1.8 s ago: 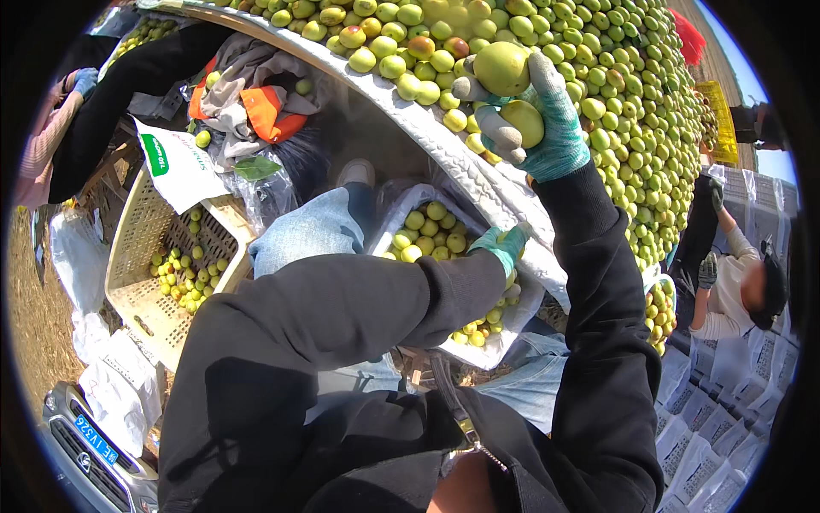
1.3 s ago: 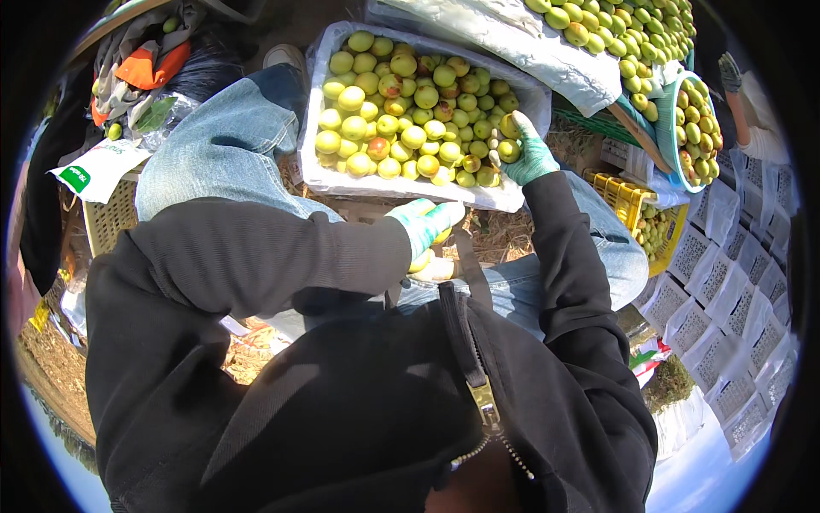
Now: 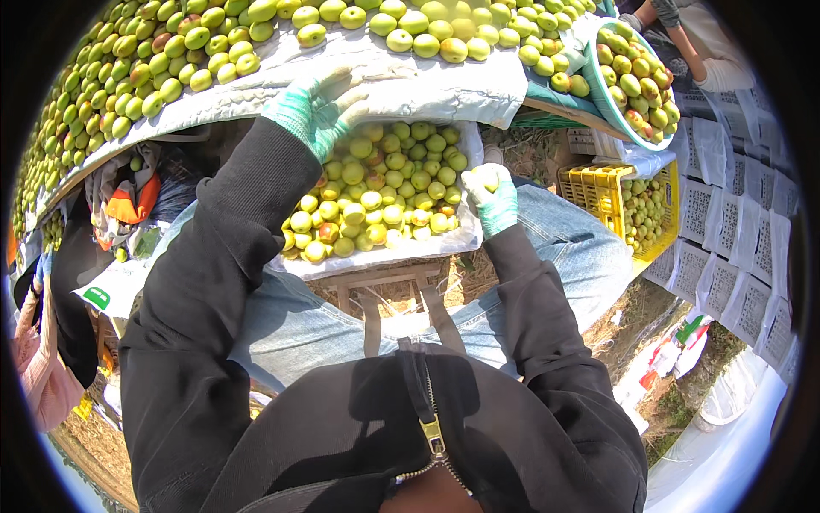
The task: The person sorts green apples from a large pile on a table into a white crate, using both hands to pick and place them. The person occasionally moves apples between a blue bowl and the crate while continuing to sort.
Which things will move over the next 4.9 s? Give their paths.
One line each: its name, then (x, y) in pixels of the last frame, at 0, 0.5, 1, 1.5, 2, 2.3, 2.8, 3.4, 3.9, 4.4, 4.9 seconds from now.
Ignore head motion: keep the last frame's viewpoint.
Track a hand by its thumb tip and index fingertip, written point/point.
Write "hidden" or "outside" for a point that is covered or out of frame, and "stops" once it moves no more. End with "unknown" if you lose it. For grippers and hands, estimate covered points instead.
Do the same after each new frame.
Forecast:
pale green apple: (484, 180) (539, 175) (675, 224) hidden hidden hidden hidden hidden hidden hidden hidden
yellow-red apple: hidden hidden hidden hidden hidden hidden hidden hidden (387, 65) (379, 53) (369, 44)
left hand: (321, 68)/(344, 70) (368, 75)/(389, 75) (374, 16)/(380, 5) unknown
right hand: (460, 178)/(479, 166) (496, 171)/(525, 151) (669, 225)/(684, 238) (503, 10)/(512, 5) outside outside outside (658, 81)/(657, 83) outside outside outside

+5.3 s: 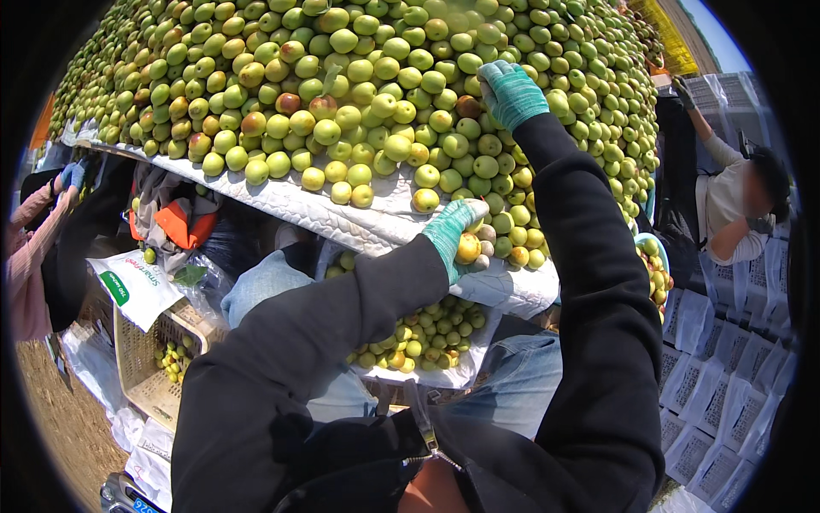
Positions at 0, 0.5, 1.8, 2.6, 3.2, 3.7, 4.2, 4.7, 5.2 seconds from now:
yellow-red apple: (466, 248) (470, 256) (415, 415) (390, 426) (391, 430) (368, 433) (374, 411) (380, 388) (396, 383)
pair of green apples: hidden hidden (487, 289) (426, 306) hidden hidden hidden hidden hidden
green apple: hidden hidden hidden hidden (508, 375) (462, 363) hidden hidden hidden
yellow-green apple: hidden hidden (430, 386) hidden hidden (381, 410) (384, 380) hidden hidden
left hand: (483, 204)/(484, 212) (484, 213)/(486, 217) (442, 403)/(447, 388) (401, 433)/(413, 418) (398, 428)/(411, 422) (389, 439)/(394, 418) (393, 399)/(386, 367) (399, 368)/(399, 364) (390, 347)/(401, 351)
right hand: (481, 85)/(482, 74) (465, 85)/(455, 54) (466, 294)/(481, 259) (410, 311)/(424, 303) (493, 379)/(500, 374) (458, 375)/(468, 351) (446, 324)/(447, 303) (443, 311)/(459, 294) (393, 392)/(395, 368)

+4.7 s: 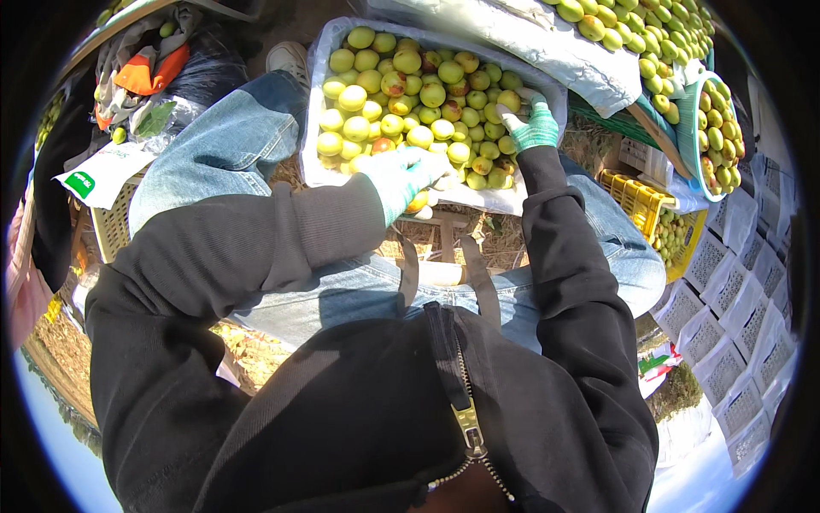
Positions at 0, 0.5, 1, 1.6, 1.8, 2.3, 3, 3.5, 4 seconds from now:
yellow-red apple: (416, 200) (440, 190) (529, 88) hidden hidden hidden hidden hidden hidden
red-blushed yellow apple: hidden hidden hidden (599, 38) (556, 123) (512, 182) hidden hidden hidden
reddish apple: hidden hidden hidden hidden hidden hidden hidden (636, 4) (555, 28)
left hand: (444, 162)/(442, 165) (428, 131)/(443, 147) (445, 155)/(449, 167) (472, 153)/(469, 168) (466, 196)/(473, 187) (461, 169)/(462, 183) (475, 150)/(477, 165) (554, 72)/(550, 92) (557, 3)/(561, 17)
right hand: (492, 110)/(510, 91) (435, 206)/(438, 164) (537, 103)/(536, 87) (579, 33)/(602, 28) (536, 109)/(553, 106) (510, 185)/(510, 171) (626, 60)/(625, 35) (614, 0)/outside unknown

